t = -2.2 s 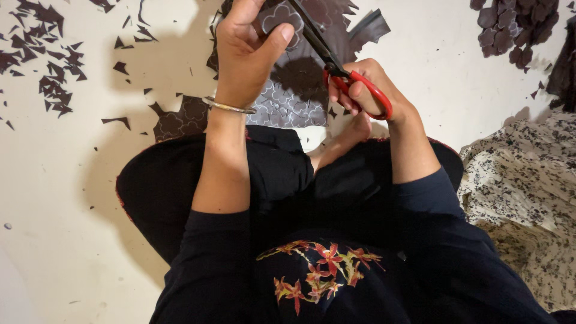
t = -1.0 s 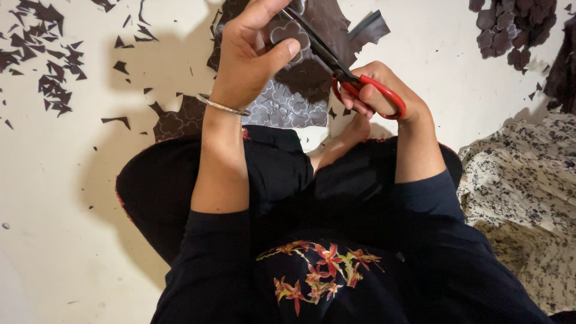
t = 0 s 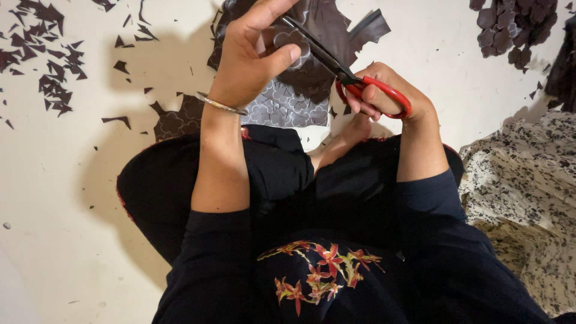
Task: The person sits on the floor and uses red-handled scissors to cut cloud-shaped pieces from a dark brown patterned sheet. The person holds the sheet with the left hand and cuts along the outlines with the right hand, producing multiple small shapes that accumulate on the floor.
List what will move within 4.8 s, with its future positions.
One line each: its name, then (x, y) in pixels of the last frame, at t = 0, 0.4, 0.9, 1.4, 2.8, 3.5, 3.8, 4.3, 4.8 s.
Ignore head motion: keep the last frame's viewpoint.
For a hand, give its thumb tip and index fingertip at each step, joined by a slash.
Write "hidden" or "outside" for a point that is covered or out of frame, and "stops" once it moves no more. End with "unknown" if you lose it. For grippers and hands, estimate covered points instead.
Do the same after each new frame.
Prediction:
red-handled scissors: (347, 77) (346, 78) (350, 78) (382, 35) (340, 46) (325, 61) (325, 61) (325, 60) (330, 63)
small brown cloud-shaped cutout: (292, 47) (297, 52) (296, 59) (273, 62) (297, 30) (284, 21) stops
brown sheet with traced cloud outlines: (301, 36) (302, 32) (304, 31) (241, 33) stops
left hand: (296, 52)/outside (303, 56)/(303, 1) (305, 64)/(303, 1) (271, 66)/(257, 14) (305, 30)/(297, 19) (292, 18)/(282, 8) (295, 18)/(285, 5) stops
right hand: (370, 91)/(357, 109) (384, 88)/(351, 112) (387, 90)/(363, 116) (416, 29)/(361, 71) (339, 54)/(318, 63) (335, 84)/(306, 78) (333, 85)/(308, 78) (341, 82)/(318, 88) (348, 81)/(332, 92)

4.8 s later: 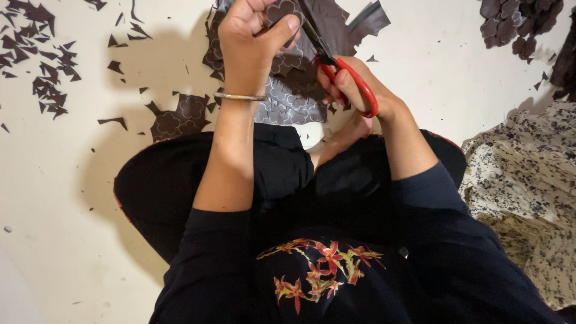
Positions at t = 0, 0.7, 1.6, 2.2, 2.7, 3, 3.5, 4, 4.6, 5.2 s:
red-handled scissors: (328, 59) (348, 38) (325, 58) (325, 60) (327, 60) (327, 59) (328, 60) (327, 60) (333, 61) (362, 29)
small brown cloud-shaped cutout: (283, 16) (309, 43) (283, 19) (289, 22) (294, 22) (296, 22) (296, 24) (295, 23) (290, 25) (282, 21)
left hand: (293, 18)/(285, 1) (313, 40)/(304, 22) (294, 18)/(284, 3) (299, 21)/(289, 5) (306, 19)/(296, 1) (306, 21)/(296, 4) (306, 24)/(297, 7) (304, 23)/(295, 5) (299, 27)/(288, 6) (269, 9)/outside
right hand: (346, 76)/(331, 88) (325, 60)/(332, 57) (323, 83)/(312, 72) (336, 78)/(319, 87) (339, 74)/(320, 88) (342, 75)/(326, 87) (346, 79)/(318, 87) (350, 78)/(326, 91) (356, 77)/(345, 92) (346, 34)/(349, 51)

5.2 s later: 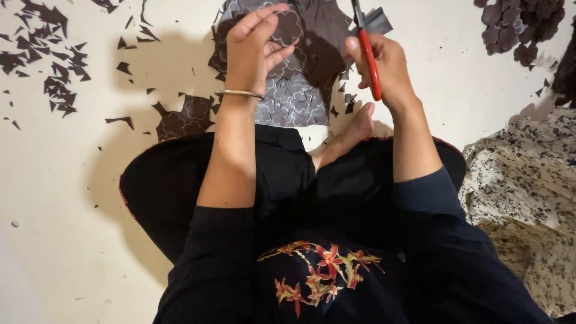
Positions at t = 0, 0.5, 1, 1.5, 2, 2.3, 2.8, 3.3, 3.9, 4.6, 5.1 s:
red-handled scissors: (364, 36) (331, 50) (441, 142) (545, 204) (407, 153) (366, 141) (390, 165) (394, 166) (426, 152) (496, 180) (416, 192)
small brown cloud-shaped cutout: (286, 27) (302, 76) (376, 165) (436, 215) (309, 203) (215, 114) outside hidden hidden hidden hidden
brown sheet with traced cloud outlines: (243, 38) (243, 38) (243, 38) (243, 38) (243, 38) (243, 38) (243, 38) (243, 38) (303, 40) (361, 116) (326, 101)
left hand: (273, 16)/(285, 5) (301, 81)/(303, 47) (349, 179)/(357, 147) outside (305, 205)/(293, 201) (218, 109)/(215, 91) outside (229, 59)/(189, 19) (286, 59)/(289, 36) (380, 188)/(385, 186) (372, 159)/(374, 160)
right hand: (348, 40)/(351, 57) (307, 81)/(314, 68) (391, 166)/(384, 166) (453, 221)/(455, 210) (371, 189)/(360, 175) (349, 159)/(346, 153) (371, 177)/(368, 175) (373, 182)/(371, 182) (401, 165)/(398, 161) (415, 183)/(444, 182) (410, 230)/(387, 172)

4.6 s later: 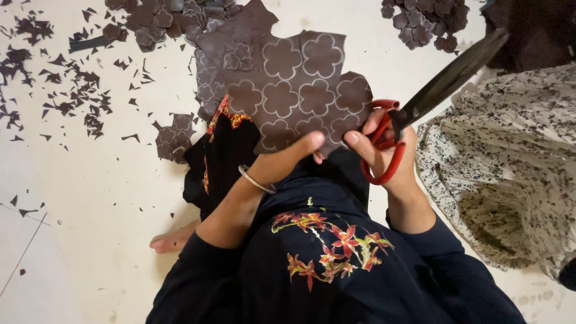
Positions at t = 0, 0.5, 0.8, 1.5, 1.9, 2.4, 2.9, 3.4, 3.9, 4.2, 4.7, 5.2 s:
red-handled scissors: (403, 117) (356, 144) (349, 142) (344, 148) (345, 151) (349, 152) (352, 152) (349, 150) (346, 148) (361, 138) (356, 158) (359, 160)
brown sheet with traced cloud outlines: (297, 93) (265, 84) (271, 106) (272, 123) (272, 127) (271, 121) (272, 111) (277, 112) (276, 121) (270, 100) (265, 89) (270, 80)
left hand: (319, 140)/(325, 139) (303, 116)/(311, 121) (313, 127)/(321, 125) (314, 137)/(330, 140) (315, 141)/(334, 145) (313, 136)/(327, 135) (312, 131)/(322, 129) (317, 131)/(327, 131) (315, 137)/(329, 138) (306, 133)/(316, 136) (301, 139)/(311, 139) (301, 139)/(312, 132)
right hand: (349, 135)/(368, 129) (350, 169)/(337, 138) (347, 170)/(325, 148) (357, 179)/(324, 168) (364, 183)/(332, 171) (370, 180)/(341, 178) (374, 177)/(346, 179) (374, 174)/(342, 182) (374, 175)/(342, 184) (380, 163)/(344, 161) (372, 191)/(335, 167) (383, 193)/(335, 174)

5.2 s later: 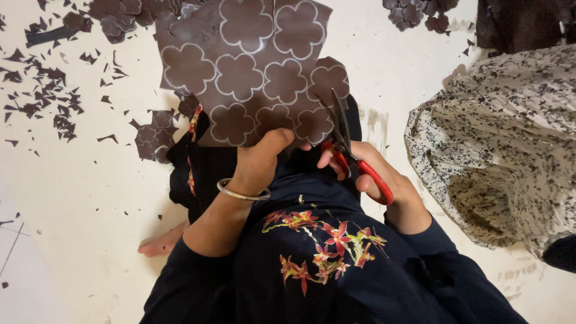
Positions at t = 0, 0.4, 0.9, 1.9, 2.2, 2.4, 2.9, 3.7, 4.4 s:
red-handled scissors: (347, 153) (343, 153) (346, 155) (360, 148) (366, 144) (369, 146) (337, 144) (344, 151) (349, 149)
brown sheet with traced cloud outlines: (252, 72) (248, 75) (249, 85) (260, 73) (269, 69) (285, 63) (297, 48) (313, 52) (320, 55)
left hand: (287, 133)/(299, 126) (316, 127)/(314, 122) (321, 130)/(323, 135) (323, 135)/(318, 127) (320, 140)/(318, 125) (314, 141)/(314, 125) (310, 107)/(295, 88) (319, 127)/(309, 104) (311, 118)/(308, 97)
right hand: (371, 187)/(324, 166) (365, 189)/(320, 164) (373, 185)/(340, 172) (384, 178)/(368, 161) (397, 178)/(382, 160) (399, 178)/(386, 158) (345, 181)/(341, 164) (368, 185)/(345, 168) (371, 183)/(359, 170)

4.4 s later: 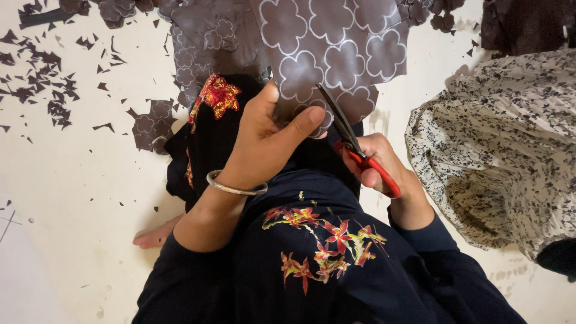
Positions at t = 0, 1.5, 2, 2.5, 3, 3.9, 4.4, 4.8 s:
red-handled scissors: (354, 147) (337, 145) (340, 142) (343, 142) (350, 146) (373, 154) (380, 157) (376, 160)
brown sheet with traced cloud outlines: (331, 50) (347, 43) (352, 47) (352, 50) (338, 49) (326, 69) (340, 78) (345, 87)
left hand: (320, 114)/(317, 92) (322, 104)/(317, 87) (322, 103)/(313, 70) (321, 103)/(310, 69) (309, 94)/(293, 59) (306, 109)/(312, 63) (308, 114)/(320, 77) (310, 123)/(324, 78)
right hand: (375, 182)/(362, 168) (342, 174)/(326, 162) (353, 171)/(332, 164) (357, 175)/(340, 164) (381, 180)/(330, 162) (428, 181)/(362, 183) (444, 176)/(375, 188) (441, 177)/(366, 191)

